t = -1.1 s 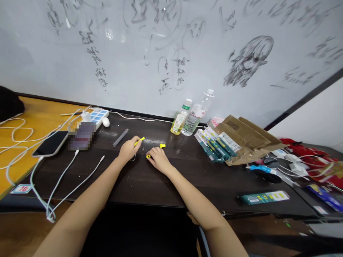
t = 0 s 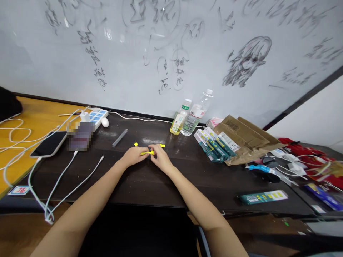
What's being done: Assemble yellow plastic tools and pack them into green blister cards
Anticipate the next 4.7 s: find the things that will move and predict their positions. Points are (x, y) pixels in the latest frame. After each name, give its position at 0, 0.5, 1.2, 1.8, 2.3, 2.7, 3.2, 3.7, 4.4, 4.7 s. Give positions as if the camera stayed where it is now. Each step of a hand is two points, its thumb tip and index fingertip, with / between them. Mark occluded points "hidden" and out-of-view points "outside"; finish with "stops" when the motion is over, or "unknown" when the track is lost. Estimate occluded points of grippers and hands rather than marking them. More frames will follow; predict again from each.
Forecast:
yellow plastic tool body: (146, 153) (145, 151) (146, 151) (145, 151) (141, 141) (131, 133) (135, 134) stops
small metal spring clip: hidden hidden hidden hidden hidden (138, 149) (138, 149) (138, 149) (142, 162) (134, 175)
left hand: (147, 155)/(148, 155) (149, 152)/(150, 153) (151, 153)/(152, 155) (151, 151)/(152, 149) (138, 141)/(141, 146) (133, 133)/(135, 135) (136, 135)/(139, 137) stops
right hand: (153, 155)/(148, 147) (152, 152)/(151, 147) (152, 150)/(153, 148) (153, 149)/(154, 151) (156, 149)/(155, 149) (134, 172)/(132, 160) (140, 160)/(139, 150) (141, 159)/(140, 150) (144, 162)/(145, 161) (138, 175)/(138, 174)

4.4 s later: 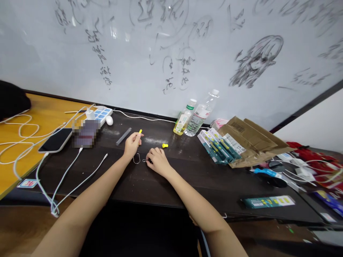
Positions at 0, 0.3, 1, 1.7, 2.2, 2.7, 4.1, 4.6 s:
yellow plastic tool body: (140, 133) (140, 133) (141, 134) (153, 149) (152, 149) (152, 149) (150, 152) (150, 153)
small metal spring clip: (145, 161) (137, 173) (147, 161) (156, 151) (154, 151) (154, 152) (151, 156) (151, 157)
left hand: (141, 134)/(143, 137) (141, 135)/(144, 137) (142, 135)/(144, 138) (154, 149)/(152, 155) (154, 150)/(152, 155) (152, 148)/(154, 148) (151, 152)/(151, 156) (151, 153)/(150, 158)
right hand: (147, 160)/(148, 160) (140, 174)/(141, 172) (129, 205)/(132, 199) (156, 149)/(159, 150) (156, 150)/(157, 152) (155, 150)/(156, 153) stops

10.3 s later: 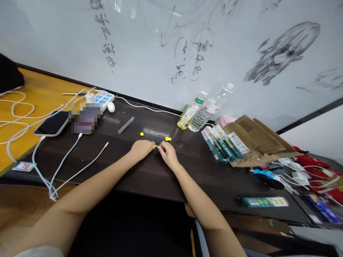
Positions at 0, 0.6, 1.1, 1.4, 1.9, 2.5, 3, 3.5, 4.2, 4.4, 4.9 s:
yellow plastic tool body: (154, 146) (155, 145) (155, 146) (155, 147) (154, 147) (155, 145) (155, 141) (157, 145) (154, 136) stops
left hand: (154, 147)/(152, 148) (153, 146)/(151, 147) (155, 147)/(153, 148) (155, 148)/(152, 149) (153, 148)/(151, 150) (156, 146)/(154, 145) (159, 141)/(157, 141) (158, 138)/(160, 143) (152, 131)/(149, 121) (152, 130)/(146, 120) (156, 132)/(158, 132)
right hand: (158, 146)/(160, 151) (159, 147)/(159, 150) (160, 147)/(160, 149) (159, 148)/(160, 150) (158, 147)/(159, 150) (160, 146)/(160, 149) (163, 144)/(163, 138) (160, 144)/(159, 140) (159, 143)/(160, 146) (161, 142)/(162, 145) (162, 141)/(157, 143)

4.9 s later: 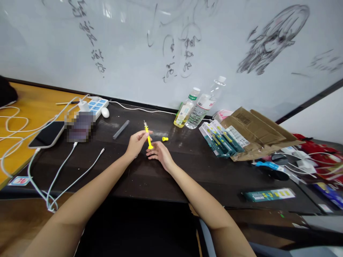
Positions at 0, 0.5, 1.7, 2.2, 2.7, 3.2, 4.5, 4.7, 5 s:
yellow plastic tool body: (148, 138) (149, 141) (133, 127) (145, 130) (147, 130) (156, 139) (156, 147) stops
clear plastic tube: (121, 129) (121, 129) hidden (160, 128) (161, 129) (177, 131) (173, 137) (170, 139) (169, 142)
left hand: (150, 134)/(153, 133) (152, 136)/(155, 136) (132, 126)/(138, 126) (145, 133)/(147, 134) (147, 134)/(148, 134) (157, 141)/(158, 142) (155, 138)/(157, 143) (153, 136)/(157, 145) (149, 133)/(157, 145)
right hand: (156, 143)/(152, 145) (150, 148)/(149, 149) unknown

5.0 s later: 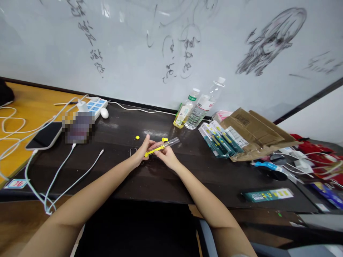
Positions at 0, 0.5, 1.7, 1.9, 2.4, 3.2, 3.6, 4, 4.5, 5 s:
yellow plastic tool body: (154, 150) (156, 150) (168, 142) stops
clear plastic tube: (169, 143) (171, 143) (186, 135) (186, 135) (186, 133) (183, 131) (180, 129) stops
left hand: (149, 134)/(157, 145) (149, 134)/(158, 142) (160, 145)/(156, 151) (162, 149)/(156, 150) (161, 148)/(157, 154) (160, 146)/(161, 153) (161, 146)/(159, 153) (161, 147)/(159, 153) (159, 146)/(159, 153) (162, 150)/(158, 154)
right hand: (153, 151)/(152, 149) (149, 155)/(153, 151) (163, 143)/(167, 140) (163, 143)/(167, 140) (165, 142)/(168, 140) (163, 143)/(163, 146) (159, 146)/(162, 148) (167, 138)/(166, 141) stops

